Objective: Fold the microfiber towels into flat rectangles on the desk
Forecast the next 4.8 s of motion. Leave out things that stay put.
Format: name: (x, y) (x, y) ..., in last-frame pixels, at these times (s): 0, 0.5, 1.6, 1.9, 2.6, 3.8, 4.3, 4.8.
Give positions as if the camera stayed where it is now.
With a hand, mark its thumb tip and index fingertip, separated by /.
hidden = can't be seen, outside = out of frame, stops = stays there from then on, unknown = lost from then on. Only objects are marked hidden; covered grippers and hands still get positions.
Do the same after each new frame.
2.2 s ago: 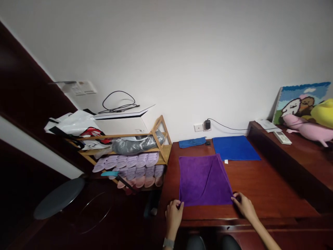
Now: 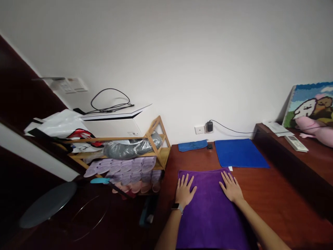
purple microfiber towel: (210, 207) (208, 201) (205, 204) (204, 207) (205, 201) (201, 203) (205, 202) (203, 197)
left hand: (194, 187)/(193, 177) (196, 177)/(196, 170) (195, 188)/(194, 179) (185, 198)/(184, 190) (193, 177)/(193, 170) (183, 173)/(181, 166) (200, 180)/(198, 171) (203, 198)/(203, 186)
right hand: (220, 182)/(222, 173) (215, 177)/(216, 169) (212, 199)/(215, 186) (213, 181)/(212, 172) (216, 176)/(218, 167) (215, 175)/(217, 166) (213, 178)/(214, 170) (214, 201)/(217, 188)

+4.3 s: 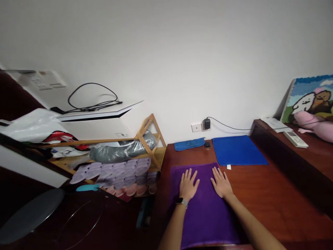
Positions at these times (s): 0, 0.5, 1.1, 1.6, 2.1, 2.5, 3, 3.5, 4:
purple microfiber towel: (204, 203) (201, 198) (201, 201) (199, 201) (196, 200) (202, 200) (199, 201) (205, 199) (197, 200)
left hand: (197, 180)/(196, 171) (202, 199)/(202, 187) (190, 203)/(191, 191) (178, 207)/(176, 195) (166, 207)/(167, 195) (193, 209)/(192, 195) (177, 216)/(175, 201) (203, 177)/(203, 169) (174, 173)/(174, 165)
right hand: (211, 178)/(213, 169) (213, 202)/(215, 187) (215, 208)/(217, 193) (215, 209)/(217, 193) (215, 207)/(217, 191) (215, 207)/(217, 192) (211, 177)/(214, 168) stops

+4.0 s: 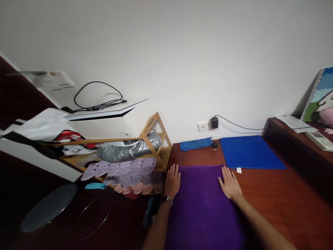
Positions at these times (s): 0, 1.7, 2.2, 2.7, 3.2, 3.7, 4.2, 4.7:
purple microfiber towel: (204, 204) (206, 198) (206, 198) (205, 207) (230, 249) outside (266, 128) (252, 156)
right hand: (219, 177)/(222, 168) (243, 170)/(244, 162) (251, 195)/(243, 186) outside/(237, 249) outside outside (332, 123)/(321, 120) (285, 181)/(279, 175)

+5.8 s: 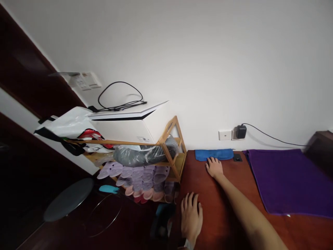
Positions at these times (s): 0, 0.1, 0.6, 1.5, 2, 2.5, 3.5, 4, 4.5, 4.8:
light blue microfiber towel: (214, 154) (214, 161) (234, 236) outside hidden hidden hidden hidden hidden outside
left hand: (197, 204)/(198, 194) (197, 204)/(199, 194) outside outside outside outside unknown
right hand: (207, 164)/(207, 159) (207, 172)/(206, 168) outside outside unknown

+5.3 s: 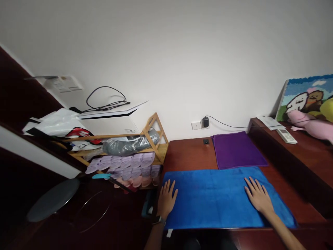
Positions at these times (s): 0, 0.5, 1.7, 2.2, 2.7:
left hand: (175, 190)/(174, 182) (179, 180)/(177, 172) (173, 180)/(170, 173) (182, 199)/(182, 187) (167, 210)/(167, 196)
right hand: (247, 189)/(247, 179) (221, 180)/(219, 171) (243, 178)/(243, 170) (205, 197)/(205, 184) (266, 201)/(265, 189)

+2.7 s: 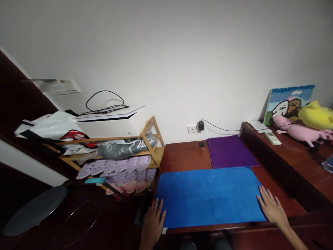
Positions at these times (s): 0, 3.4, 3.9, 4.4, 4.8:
light blue microfiber towel: (211, 197) (181, 204) (179, 203) (178, 201) (175, 207)
left hand: (163, 213)/(163, 199) (154, 231)/(155, 234) unknown
right hand: (258, 199)/(257, 188) (163, 178)/(162, 181) unknown

